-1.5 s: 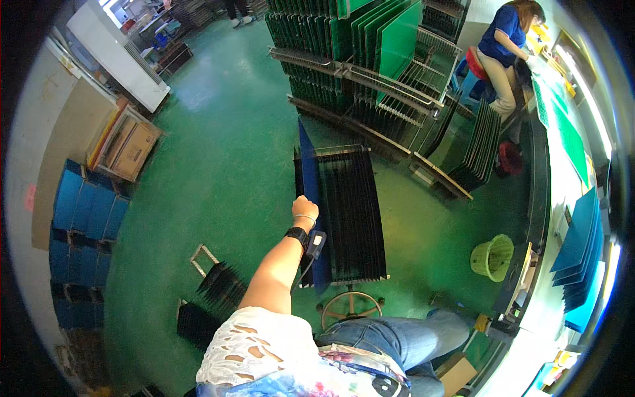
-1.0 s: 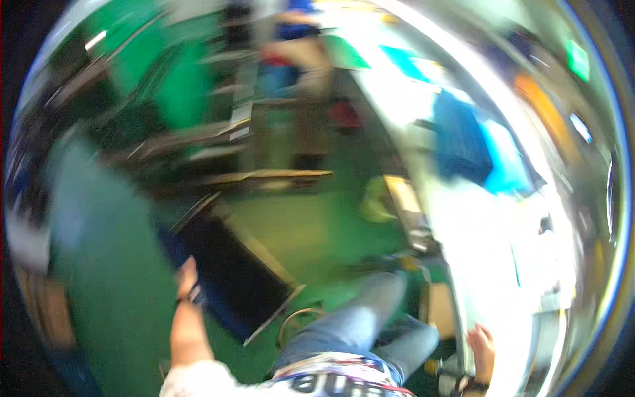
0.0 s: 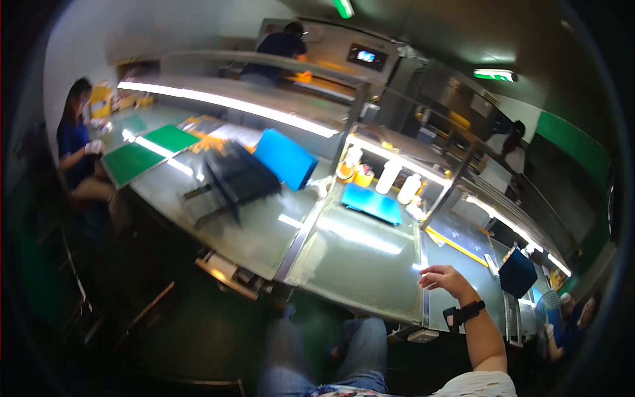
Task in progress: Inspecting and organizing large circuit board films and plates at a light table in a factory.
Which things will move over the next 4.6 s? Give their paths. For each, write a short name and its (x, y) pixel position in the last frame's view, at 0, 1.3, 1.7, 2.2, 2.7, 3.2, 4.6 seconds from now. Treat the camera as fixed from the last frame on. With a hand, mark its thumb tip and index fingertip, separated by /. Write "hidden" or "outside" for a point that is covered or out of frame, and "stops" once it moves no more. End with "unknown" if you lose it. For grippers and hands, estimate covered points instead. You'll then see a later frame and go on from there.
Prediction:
blue rectangular circuit plate: hidden (494, 203) (455, 301) (449, 307) stops
blue rectangular circuit plate: hidden hidden hidden (519, 276) (518, 276) (520, 275) (511, 254)
left hand: outside (254, 348)/(248, 348) (243, 328)/(240, 326) (269, 332)/(268, 334) (259, 342)/(256, 346) (260, 347)/(256, 347) (312, 335)/(304, 336)
right hand: (435, 275)/(429, 275) (500, 224)/(499, 213) (463, 326)/(459, 316) (520, 283)/(528, 269) (527, 283)/(527, 285) (523, 284)/(527, 272) (539, 272)/(535, 275)

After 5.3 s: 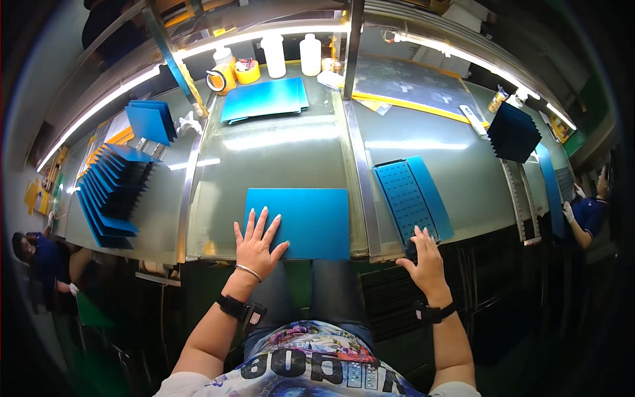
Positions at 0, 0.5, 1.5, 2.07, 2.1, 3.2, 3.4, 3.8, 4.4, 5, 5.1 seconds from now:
blue rectangular circuit plate: (413, 201) (408, 203) (411, 209) (381, 207) (376, 209) (219, 198) (180, 221) stops
blue rectangular circuit plate: (367, 179) (284, 223) stops
clear film with ring pattern: hidden hidden hidden (370, 208) (365, 211) (303, 200) (288, 197) (289, 261) (286, 232) stops
right hand: (401, 256)/(413, 238) (409, 257)/(417, 249) (420, 256)/(416, 244) (373, 275)/(382, 244) (365, 284)/(374, 256) (469, 204)/(464, 201) (382, 198)/(379, 194) (344, 267)/(352, 249) (342, 253)/(346, 252) (339, 256)/(345, 254) (338, 256)/(345, 254)

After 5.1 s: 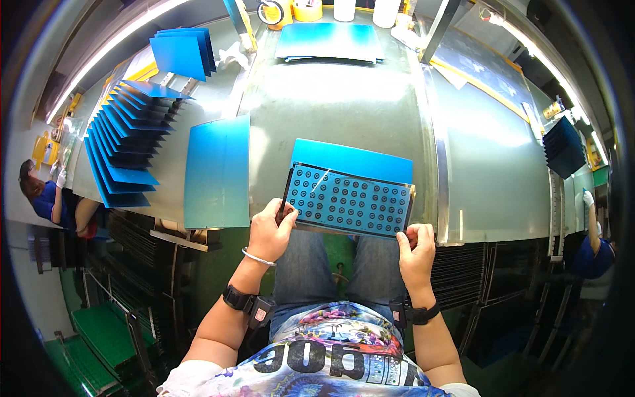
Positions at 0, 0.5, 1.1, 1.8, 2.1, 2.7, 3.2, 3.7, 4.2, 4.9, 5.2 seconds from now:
blue rectangular circuit plate: (217, 173) (217, 173) (217, 173) (217, 173) (217, 173) (217, 173) (217, 173) (217, 173) (225, 191) (224, 180) (294, 156)
blue rectangular circuit plate: (350, 185) (350, 185) (350, 185) (360, 186) (363, 196) (319, 150) (326, 188) (339, 193) stops
clear film with small dot pattern: hidden hidden hidden hidden hidden hidden hidden hidden hidden (235, 198) (303, 176)
left hand: (294, 213)/(290, 215) (297, 215)/(287, 214) (298, 217)/(307, 185) (316, 197)/(300, 166) (334, 234)/(331, 200) (289, 179)/(301, 176) (232, 238)/(248, 245) (209, 211)/(203, 218) (211, 228)/(209, 209) (191, 221)/(197, 211) (252, 203)/(258, 193)
right hand: (401, 235)/(409, 234) (405, 235)/(412, 231) (407, 211)/(407, 187) (403, 267)/(418, 242) (380, 243)/(387, 218) (387, 245)/(406, 213) (363, 238)/(365, 213) (268, 234)/(267, 236) (306, 247)/(302, 244) (300, 168)/(311, 130) (382, 138)/(393, 140)

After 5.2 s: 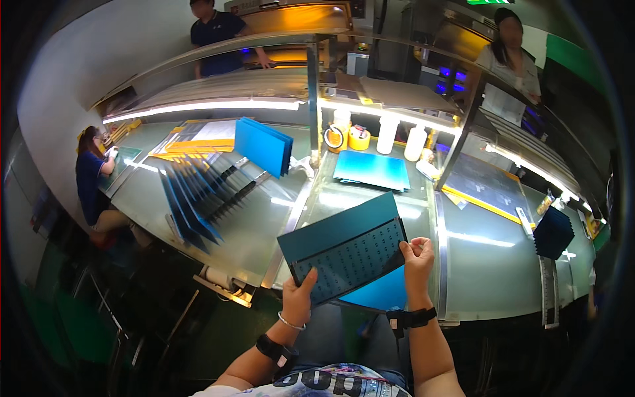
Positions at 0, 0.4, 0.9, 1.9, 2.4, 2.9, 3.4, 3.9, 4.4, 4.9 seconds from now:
blue rectangular circuit plate: (344, 248) (354, 232) (365, 218) (369, 174) (374, 170) stops
clear film with small dot pattern: (350, 261) (361, 244) (345, 248) (398, 275) (368, 275) (361, 285) stops
left hand: (313, 271)/(316, 266) (328, 248)/(331, 247) (331, 215)/(344, 219) (340, 152)/(331, 148) (324, 275)/(322, 268) (314, 284)/(312, 283) unknown
right hand: (404, 242)/(411, 244) (405, 243)/(409, 247) (360, 284)/(370, 286) (455, 273)/(451, 271) (407, 298)/(406, 300) (398, 312)/(406, 315) (399, 312)/(406, 315) (401, 312)/(409, 315) (402, 308)/(409, 293) (407, 296)/(410, 276)

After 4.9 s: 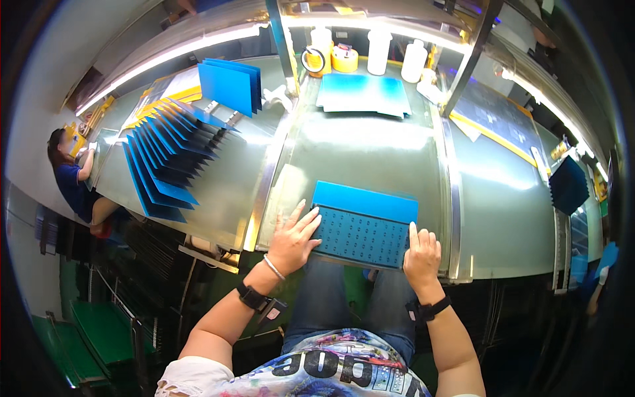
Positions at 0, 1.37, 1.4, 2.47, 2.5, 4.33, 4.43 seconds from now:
blue rectangular circuit plate: (363, 223) (388, 258) (394, 260) hidden hidden hidden hidden
clear film with small dot pattern: (360, 238) (373, 266) (377, 268) hidden hidden hidden hidden
long blue circuit plate: hidden hidden hidden hidden hidden (196, 94) (183, 121)
left hand: (316, 240)/(320, 218) (320, 238)/(312, 224) (324, 238)/(321, 230) (339, 272)/(332, 230) (339, 272)/(332, 230) (199, 104)/(199, 115) (177, 156)/(175, 151)
right hand: (413, 247)/(416, 224) (418, 292)/(412, 287) (425, 296)/(418, 290) (549, 34)/(552, 38) (550, 31)/(553, 33) unknown

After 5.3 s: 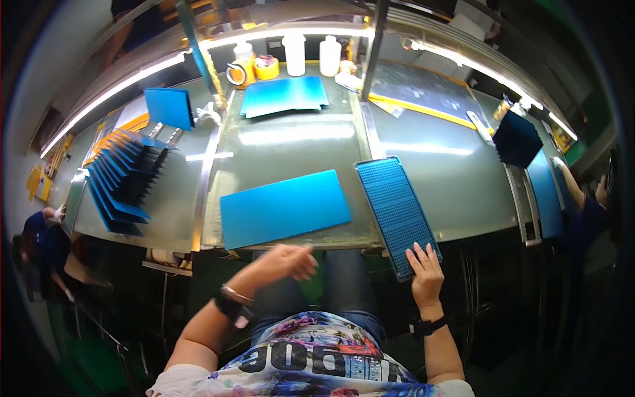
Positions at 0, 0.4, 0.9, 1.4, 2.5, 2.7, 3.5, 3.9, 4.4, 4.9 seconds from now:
long blue circuit plate: (397, 215) (392, 221) (392, 219) (390, 216) (386, 201) (380, 205) (396, 192) (392, 186) stops
long film with dense grid pattern: (397, 217) (390, 223) (390, 221) (390, 218) (387, 202) (381, 207) (428, 150) (312, 200) (280, 211) (282, 211)
left hand: (309, 248)/(312, 267) (367, 238)/(397, 252) (360, 236)/(393, 249) (361, 232)/(397, 248) (377, 214)/(385, 219) (368, 222)/(383, 228) (396, 208)/(401, 213) (242, 194)/(266, 193) (230, 242)/(228, 240) (230, 243)/(229, 240)
right hand: (420, 264)/(410, 251) (381, 292)/(393, 271) (373, 289)/(381, 280) (376, 288)/(381, 271) (372, 284)/(382, 260) (365, 279)/(376, 262) (501, 219)/(497, 216) (384, 217)/(382, 216) (355, 217)/(360, 220) (355, 219)/(361, 221)

